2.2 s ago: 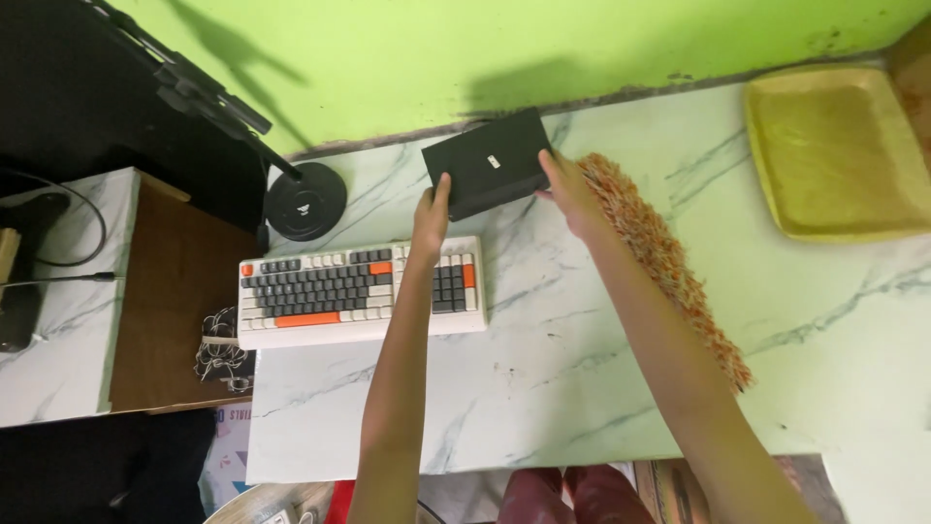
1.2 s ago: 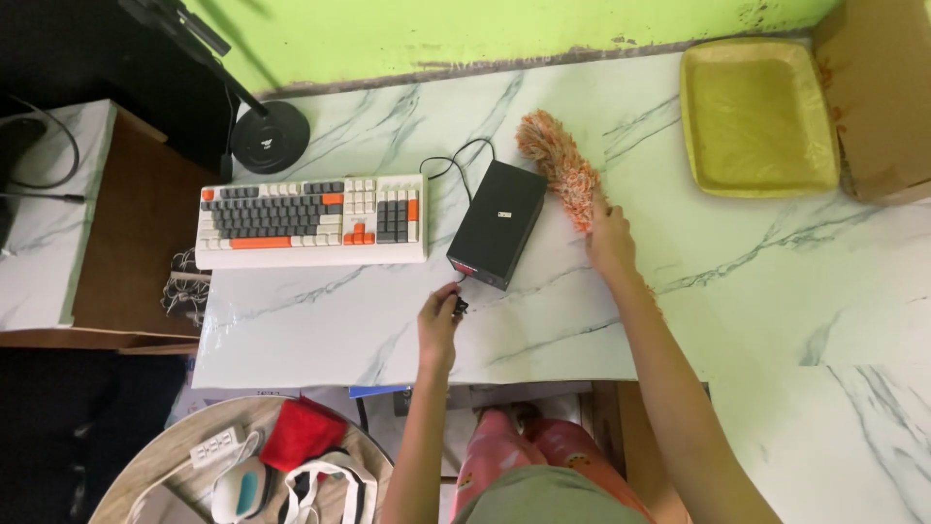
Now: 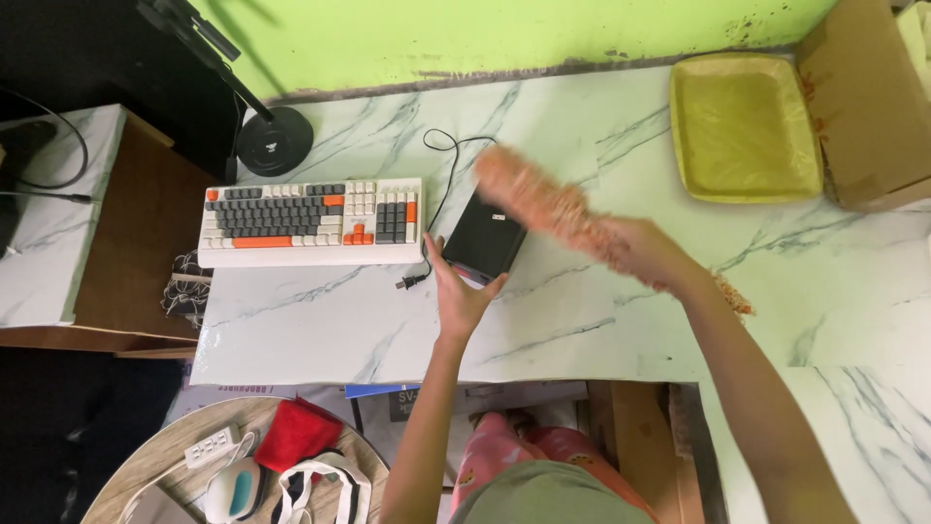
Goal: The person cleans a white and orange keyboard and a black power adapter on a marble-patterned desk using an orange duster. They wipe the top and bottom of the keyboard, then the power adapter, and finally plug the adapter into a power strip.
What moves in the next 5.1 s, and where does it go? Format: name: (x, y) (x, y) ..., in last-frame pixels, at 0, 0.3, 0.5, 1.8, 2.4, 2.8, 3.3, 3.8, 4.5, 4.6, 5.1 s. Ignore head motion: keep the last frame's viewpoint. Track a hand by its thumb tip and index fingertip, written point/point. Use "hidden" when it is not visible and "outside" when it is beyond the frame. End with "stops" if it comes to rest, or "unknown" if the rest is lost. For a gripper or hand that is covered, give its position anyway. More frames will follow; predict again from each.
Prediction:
black box power adapter with cord: (489, 233) (490, 223) (488, 224) (495, 216) (483, 206) (508, 222) (508, 240) (542, 252) (536, 234) (539, 231) (519, 226)
fluffy orange duster: (604, 237) (639, 215) (603, 215) (541, 280) (559, 260) (554, 274) (579, 274) (623, 249) (560, 301) (595, 289) (624, 258)
left hand: (505, 275)/(419, 235) (502, 278)/(418, 235) (496, 271)/(435, 233) (430, 264)/(471, 260) (437, 242)/(432, 232) (486, 262)/(455, 229) (495, 280)/(454, 233) (512, 326)/(530, 299) (515, 287)/(468, 241) (522, 292)/(513, 251) (504, 287)/(493, 240)
right hand: (607, 248)/(587, 234) (628, 234)/(612, 210) (611, 232)/(614, 195) (578, 306)/(558, 284) (575, 296)/(569, 261) (577, 296)/(566, 269) (594, 313)/(583, 281) (634, 272)/(632, 237) (567, 315)/(561, 294) (602, 305)/(592, 284) (635, 278)/(624, 241)

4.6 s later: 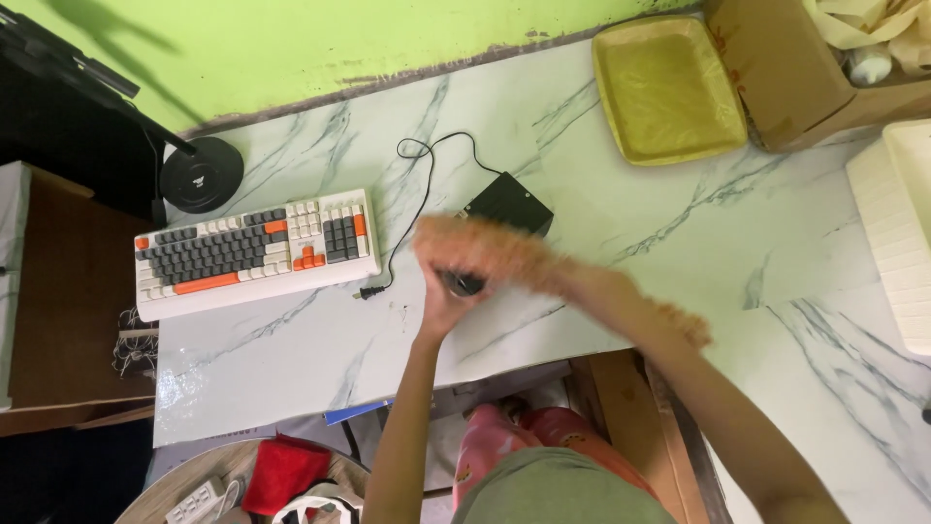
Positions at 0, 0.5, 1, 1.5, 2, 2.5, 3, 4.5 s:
black box power adapter with cord: (495, 226) (473, 224) (474, 195) (459, 173) (419, 202) (427, 229) (434, 257) (437, 263)
fluffy orange duster: (556, 277) (577, 243) (528, 261) (576, 209) (528, 209) (542, 213) (528, 239) (543, 273)
left hand: (489, 290)/(471, 252) (470, 289)/(450, 244) (478, 249)/(442, 184) (477, 216)/(384, 148) (434, 244)/(342, 190) (439, 281)/(358, 256) (377, 285)/(392, 274) (470, 275)/(405, 218)
right hand: (568, 288)/(555, 270) (593, 258)/(575, 223) (555, 284)/(545, 249) (576, 237)/(583, 209) (550, 231)/(538, 195) (549, 220)/(546, 194) (548, 254)/(536, 225) (578, 286)/(560, 271)

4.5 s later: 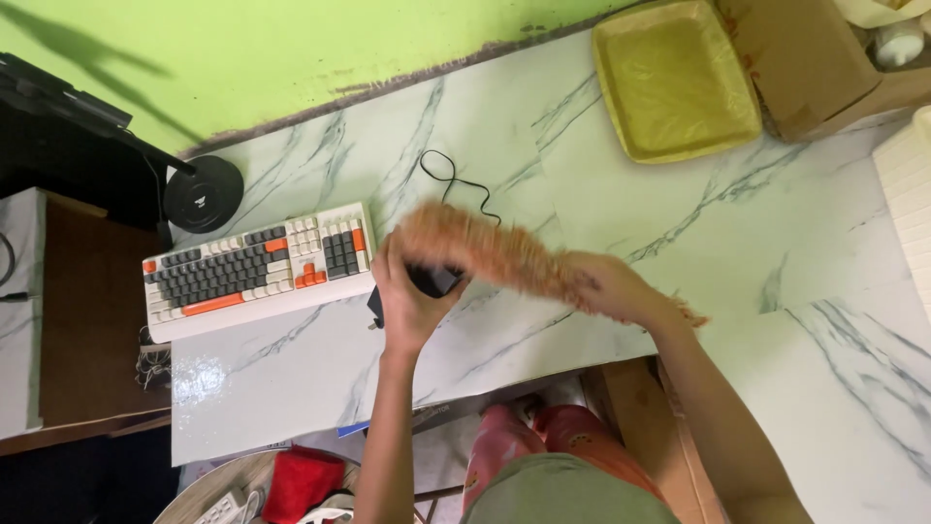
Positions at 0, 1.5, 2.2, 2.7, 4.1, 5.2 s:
black box power adapter with cord: (426, 279) (435, 303) stops
fluffy orange duster: (544, 274) (605, 250) (534, 249) (512, 252) (494, 256) (553, 193)
left hand: (467, 282)/(396, 229) (498, 244)/(493, 241) (385, 159)/(433, 155) (399, 283)/(400, 257) (406, 271)/(390, 277) (375, 274)/(392, 250)
right hand: (580, 286)/(561, 271) (608, 257)/(606, 224) (555, 269)/(534, 233) (525, 267)/(514, 244) (508, 272)/(481, 239) (549, 209)/(541, 175)

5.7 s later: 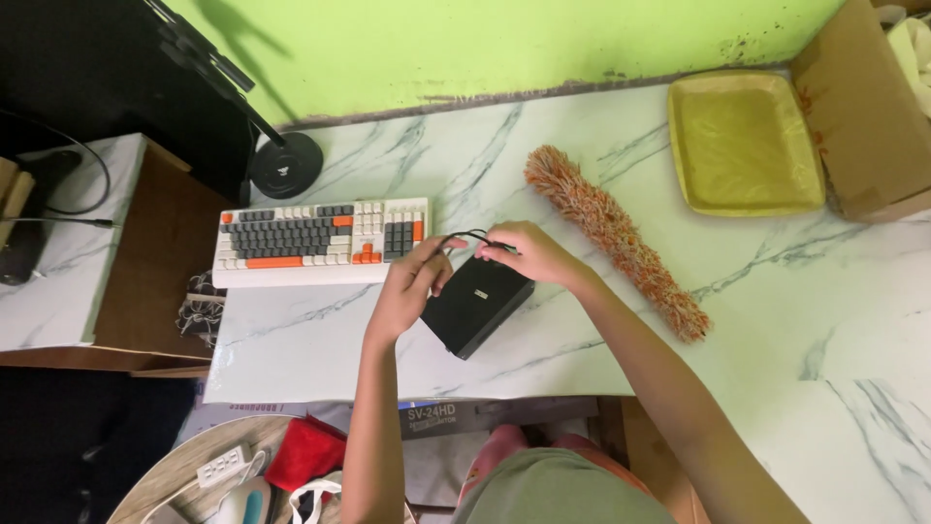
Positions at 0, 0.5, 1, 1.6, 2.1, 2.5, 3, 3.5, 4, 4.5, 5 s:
left hand: (436, 258)/(460, 244) (415, 229)/(425, 219) (307, 229)/(306, 200) (341, 277)/(356, 258) (345, 275)/(367, 257) (299, 252)/(319, 236) (354, 280)/(374, 270) (322, 257)/(322, 222) (406, 260)/(411, 274) (409, 213)/(414, 192) (454, 247)/(452, 241)
right hand: (485, 258)/(478, 241) (432, 223)/(412, 218) (386, 259)/(394, 264) (340, 258)/(349, 257) (345, 273)/(347, 260) (355, 262)/(365, 257) (356, 268)/(363, 256) (386, 280)/(398, 275) (407, 253)/(411, 245) (442, 250)/(436, 234) (466, 235)/(461, 231)

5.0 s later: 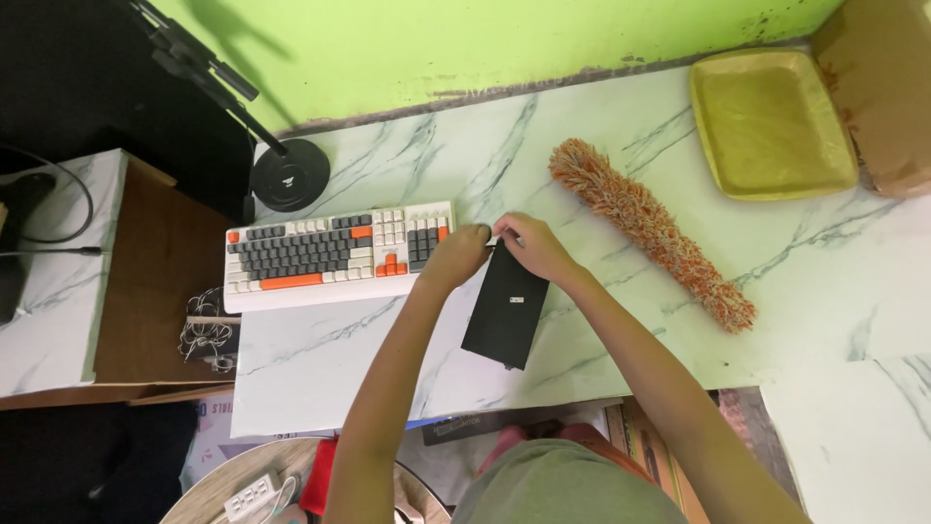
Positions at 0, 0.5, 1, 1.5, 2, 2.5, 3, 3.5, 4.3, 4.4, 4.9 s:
black box power adapter with cord: (508, 304) (509, 321) (534, 322) (527, 313) (442, 213) (387, 149) (391, 155) stops
left hand: (487, 248)/(484, 241) (467, 273)/(457, 276) (466, 313)/(461, 330) (442, 288)/(444, 313) (322, 198)/(345, 213) (307, 167)/(328, 167) (293, 156)/(304, 175) (297, 165)/(312, 181) (298, 171)/(306, 170) (295, 168)/(304, 170) (306, 177)/(308, 172)
right hand: (503, 235)/(497, 232) (482, 300)/(492, 254) (519, 361)/(493, 286) (531, 349)/(508, 283) (452, 243)/(422, 177) (396, 171)/(357, 117) (396, 174)/(360, 123) (312, 165)/(293, 157) (316, 164)/(316, 166) (317, 167)/(314, 167) (317, 172)/(310, 176)

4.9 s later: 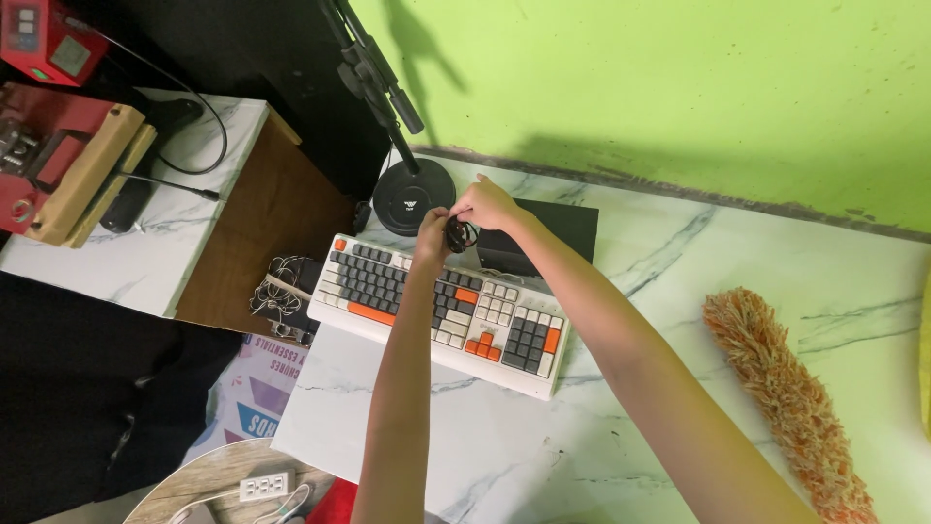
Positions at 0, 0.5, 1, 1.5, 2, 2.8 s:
left hand: (446, 216)/(449, 211) (445, 219)/(452, 212) (443, 224)/(448, 217) (445, 231)/(449, 211) (449, 228)/(450, 216) (466, 218)/(457, 213)
right hand: (459, 218)/(452, 220) (455, 220)/(449, 222) (454, 227)/(449, 227) (460, 208)/(453, 211) (458, 212)/(453, 216) (486, 243)/(489, 187)

